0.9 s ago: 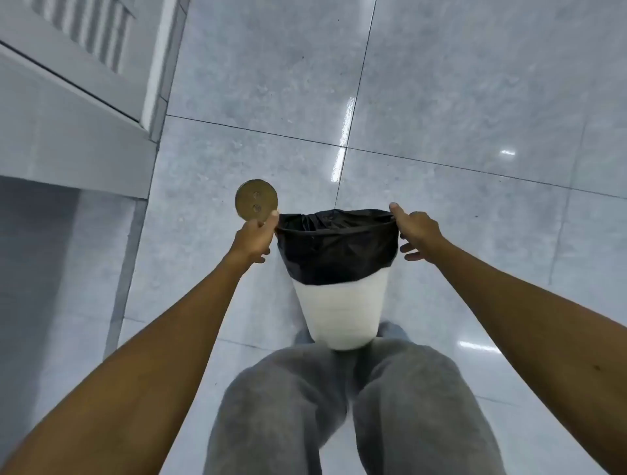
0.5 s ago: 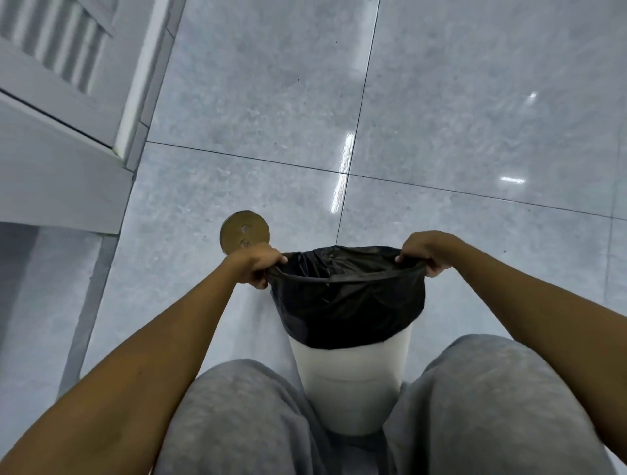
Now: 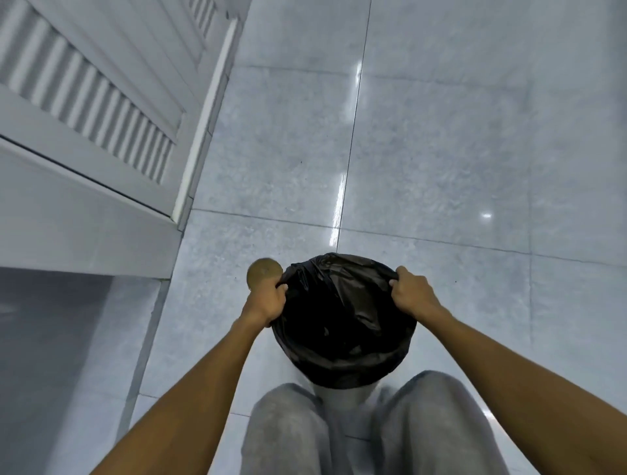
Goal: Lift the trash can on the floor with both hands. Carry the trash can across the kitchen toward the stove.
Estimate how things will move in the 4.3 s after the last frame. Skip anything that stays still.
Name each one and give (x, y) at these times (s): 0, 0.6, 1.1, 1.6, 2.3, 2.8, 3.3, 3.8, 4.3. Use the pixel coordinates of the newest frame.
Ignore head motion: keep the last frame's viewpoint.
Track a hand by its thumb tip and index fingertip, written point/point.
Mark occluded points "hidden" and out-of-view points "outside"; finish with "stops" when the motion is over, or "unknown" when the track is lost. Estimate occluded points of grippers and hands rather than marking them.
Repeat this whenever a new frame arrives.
white trash can with black liner: (343, 325) hidden hidden hidden hidden outside outside outside outside

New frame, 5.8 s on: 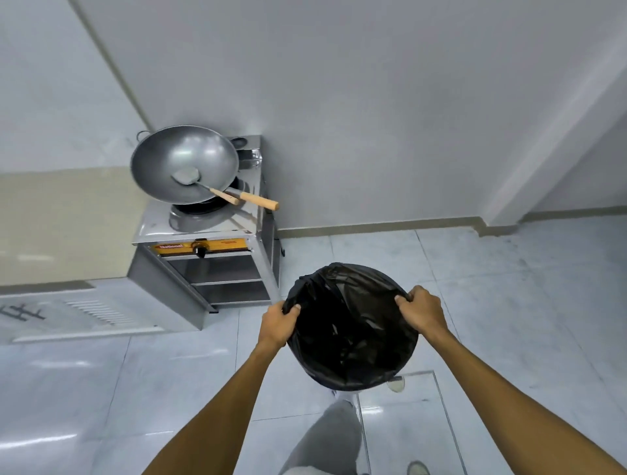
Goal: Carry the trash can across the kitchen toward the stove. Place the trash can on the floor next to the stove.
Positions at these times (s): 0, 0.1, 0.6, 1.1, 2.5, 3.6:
white trash can with black liner: (351, 327) (347, 307) (346, 272) (337, 280) (324, 281) (316, 252)
left hand: (297, 302)/(297, 306) (295, 291)/(295, 294) (309, 268)/(301, 273) (312, 285)/(306, 290) (311, 287)/(304, 290) (306, 251)/(300, 255)
right hand: (396, 292)/(405, 300) (388, 277)/(396, 284) (373, 246)/(381, 248) (357, 261)/(363, 261) (347, 283)/(344, 278) (336, 251)/(336, 246)

